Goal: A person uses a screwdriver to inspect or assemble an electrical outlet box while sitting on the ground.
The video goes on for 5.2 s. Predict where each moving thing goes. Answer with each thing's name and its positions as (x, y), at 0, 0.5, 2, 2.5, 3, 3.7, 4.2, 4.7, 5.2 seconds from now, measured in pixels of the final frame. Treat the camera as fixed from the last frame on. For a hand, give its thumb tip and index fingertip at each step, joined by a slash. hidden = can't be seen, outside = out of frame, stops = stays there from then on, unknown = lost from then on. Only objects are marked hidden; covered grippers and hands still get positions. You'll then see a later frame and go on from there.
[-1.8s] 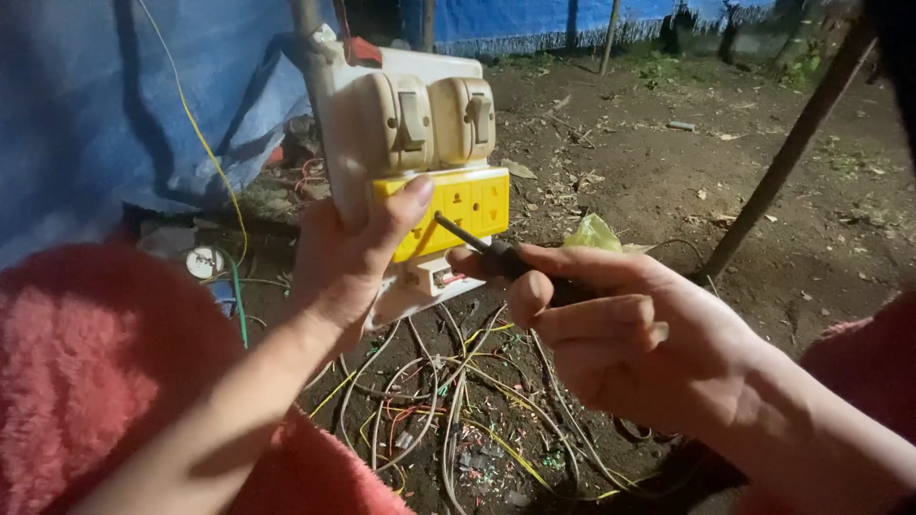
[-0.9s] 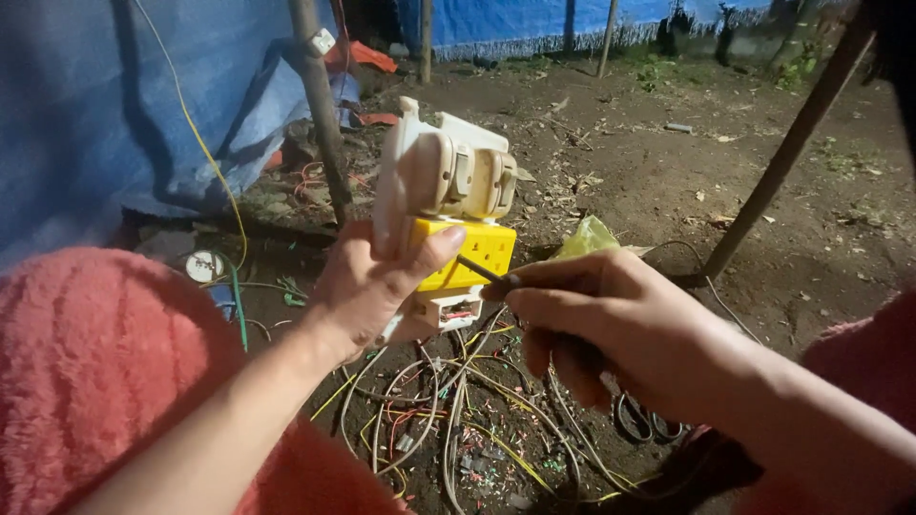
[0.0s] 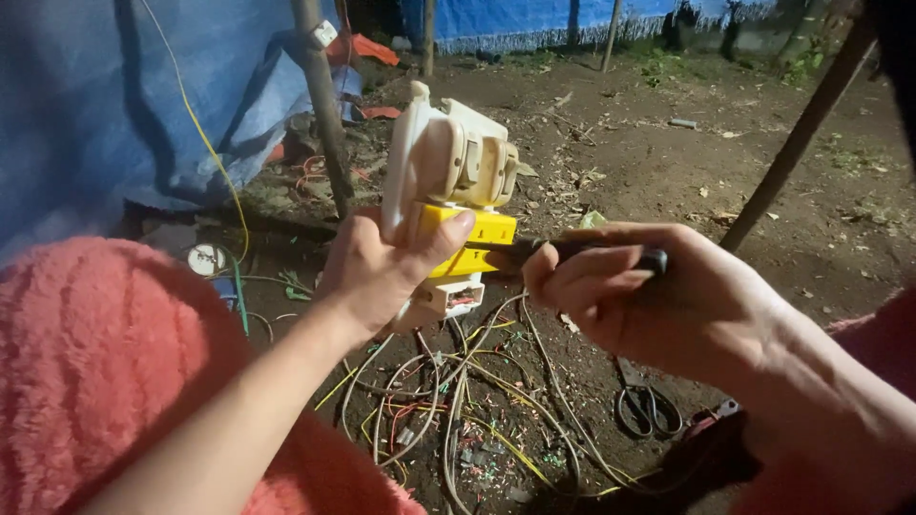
white switchboard with yellow socket: (447, 217) (451, 236) (455, 244) (454, 243) (434, 213) (406, 201) (404, 197) (415, 194) (437, 214)
black-handled screwdriver: (565, 255) (557, 307) (547, 302) (555, 305) (551, 242) (537, 301) (538, 301) (526, 305) (542, 282)
left hand: (460, 231)/(451, 250) (471, 252)/(453, 262) (472, 259)/(457, 274) (473, 247)/(446, 269) (427, 190)/(435, 186) (385, 167)/(399, 176) (382, 165)/(402, 169) (406, 181)/(415, 172) (439, 202)/(442, 204)
right hand: (587, 241)/(543, 248) (564, 337)/(504, 284) (524, 323)/(501, 333) (525, 279)/(521, 302) (575, 254)/(540, 250) (537, 289)/(510, 310) (529, 275)/(483, 301) (525, 295)/(503, 333) (539, 267)/(507, 312)

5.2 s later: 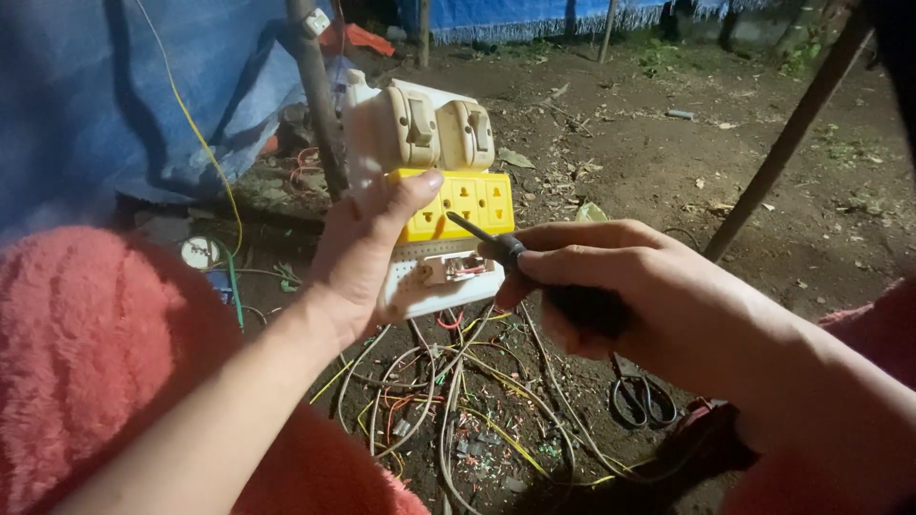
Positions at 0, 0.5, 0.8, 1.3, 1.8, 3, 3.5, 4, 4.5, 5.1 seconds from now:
white switchboard with yellow socket: (432, 203) (436, 206) (452, 220) (451, 268) (461, 260) (441, 279) (449, 242) (445, 254) (449, 241) (458, 250)
black-handled screwdriver: (538, 272) (542, 275) (555, 294) (535, 314) (559, 333) (528, 315) (546, 274) (528, 304) (543, 314) (527, 308)
left hand: (433, 190)/(437, 194) (444, 200)/(441, 205) (468, 242)/(464, 237) (481, 283)/(469, 277) (481, 284)/(468, 274) (459, 280)/(459, 269) (467, 258)/(452, 250) (462, 274)/(455, 271) (466, 262)/(454, 258) (471, 272)/(468, 258)
right hand: (535, 257)/(503, 302) (536, 252)/(506, 298) (546, 268)/(534, 307) (532, 325)/(499, 304) (529, 318)/(519, 347) (528, 313)/(489, 304) (560, 259)/(507, 260) (517, 331)/(483, 300) (520, 280)/(499, 326) (503, 340)/(484, 332)

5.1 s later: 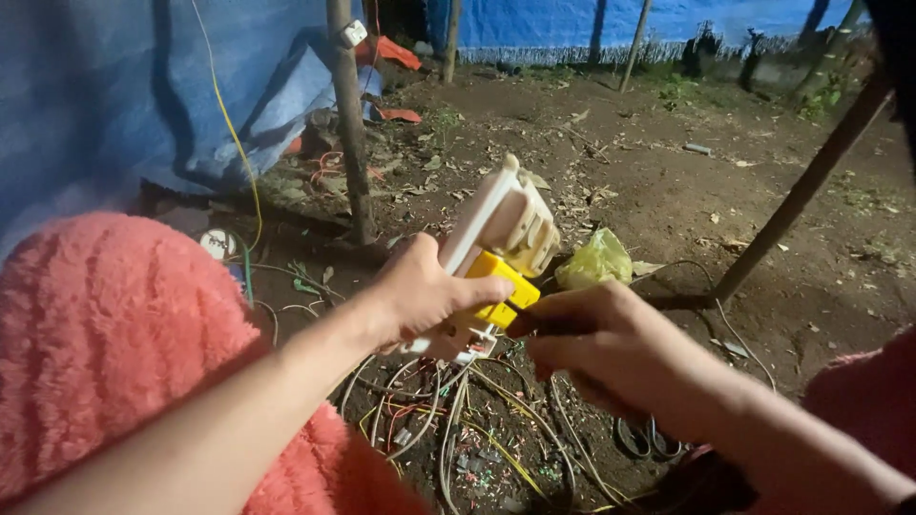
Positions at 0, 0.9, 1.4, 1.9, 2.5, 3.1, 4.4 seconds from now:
white switchboard with yellow socket: (490, 266) (489, 240) (484, 268) (489, 242) (484, 265) (479, 237) (488, 259)
black-handled screwdriver: (555, 329) (583, 317) (522, 302) (577, 306) (558, 337) (560, 300) (574, 351)
left hand: (503, 289)/(497, 274) (506, 268)/(502, 251) (501, 290)/(496, 278) (506, 262)/(496, 258) (502, 284)/(488, 278) (491, 257)/(483, 247) (501, 282)/(492, 268)
right hand: (531, 360)/(510, 349) (575, 297)/(557, 322) (562, 320)/(535, 309) (579, 293)/(527, 296) (543, 353)/(513, 324) (567, 287)/(530, 284) (537, 324)/(527, 337)

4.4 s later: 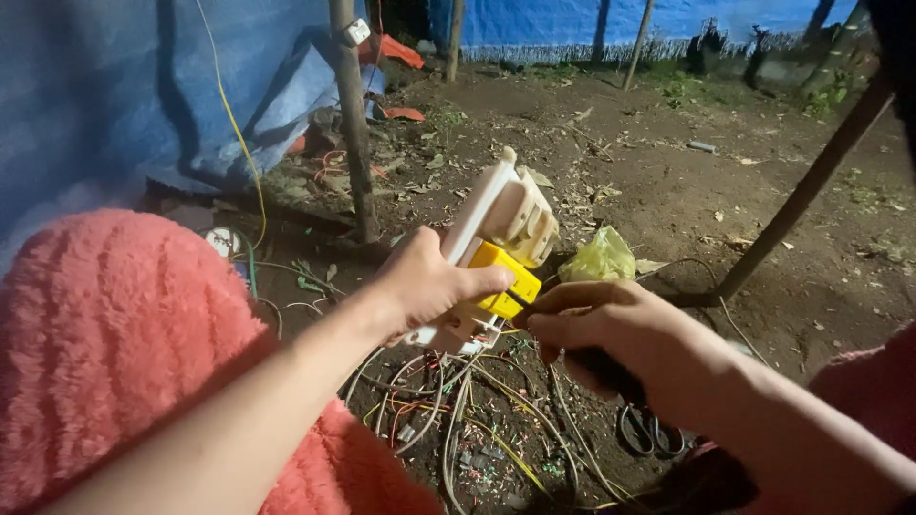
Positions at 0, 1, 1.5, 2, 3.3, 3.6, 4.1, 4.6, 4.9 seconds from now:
white switchboard with yellow socket: (490, 259) (395, 172) (361, 176) (383, 188) (444, 196) stops
black-handled screwdriver: (575, 351) (569, 316) (554, 343) (550, 347) (565, 250) (553, 264) (545, 270) stops
left hand: (502, 281)/(493, 267) (372, 135)/(397, 124) (330, 144)/(363, 103) (356, 155)/(397, 120) (425, 167)/(435, 151) (415, 177)/(428, 120) (423, 178)/(431, 139) (424, 178)/(429, 141) (431, 174)/(438, 154)
right hand: (539, 324)/(528, 336) (546, 278)/(515, 289) (530, 309)/(498, 331) (527, 318)/(494, 331) (557, 265)/(557, 240) (547, 286)/(545, 254) (542, 291)/(540, 261) stops

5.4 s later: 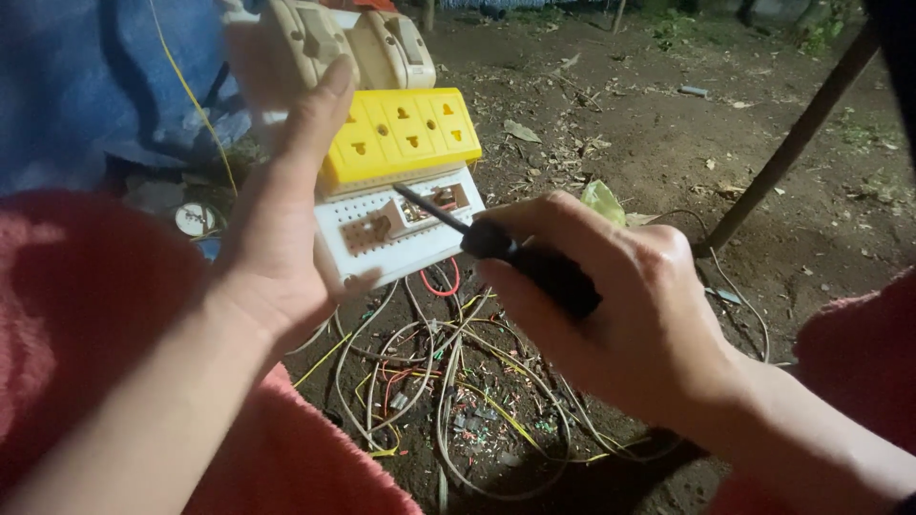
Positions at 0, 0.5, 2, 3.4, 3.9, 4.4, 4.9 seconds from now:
white switchboard with yellow socket: (384, 143) (393, 150) (330, 175) (401, 203) (401, 201) (427, 236) (430, 216)
black-handled screwdriver: (501, 248) (497, 249) (483, 279) (513, 234) (519, 238) (542, 258) (544, 269)
left hand: (339, 97)/(385, 73) (348, 110)/(374, 92) (306, 123)/(332, 111) (394, 158)/(395, 160) (409, 180)/(415, 177) (449, 244)/(452, 241) (443, 241)/(444, 231)
right hand: (496, 269)/(491, 234) (497, 265)/(487, 238) (491, 296)/(467, 248) (508, 251)/(492, 211) (523, 256)/(497, 216) (535, 285)/(510, 276) (575, 250)/(518, 252)

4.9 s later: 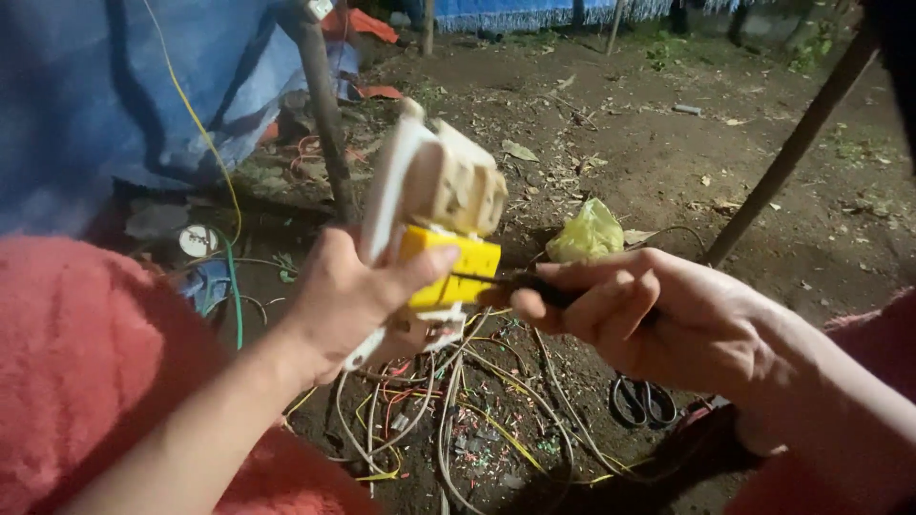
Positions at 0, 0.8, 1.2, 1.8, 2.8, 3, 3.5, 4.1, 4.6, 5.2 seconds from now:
white switchboard with yellow socket: (432, 240) (424, 195) (444, 217) (441, 224) (454, 220) (458, 232) (452, 236) (446, 217) (446, 277) (467, 248)
black-handled screwdriver: (544, 290) (543, 263) (549, 285) (531, 292) (561, 278) (548, 289) (551, 296) (562, 268) (519, 330) (564, 306)
left hand: (445, 265)/(446, 253) (434, 223)/(439, 197) (454, 246)/(456, 241) (445, 237)/(447, 242) (469, 243)/(465, 241) (474, 247)/(457, 259) (465, 242)/(449, 260) (456, 227)/(443, 248) (464, 291)/(460, 274) (478, 270)/(467, 269)
right hand: (574, 272)/(519, 274) (579, 253)/(544, 266) (554, 264)/(531, 300) (552, 300)/(501, 265) (580, 270)/(551, 271) (538, 303)/(525, 330) (558, 288)/(503, 270) (595, 245)/(535, 261) (526, 338)/(494, 328) (557, 282)/(535, 299)

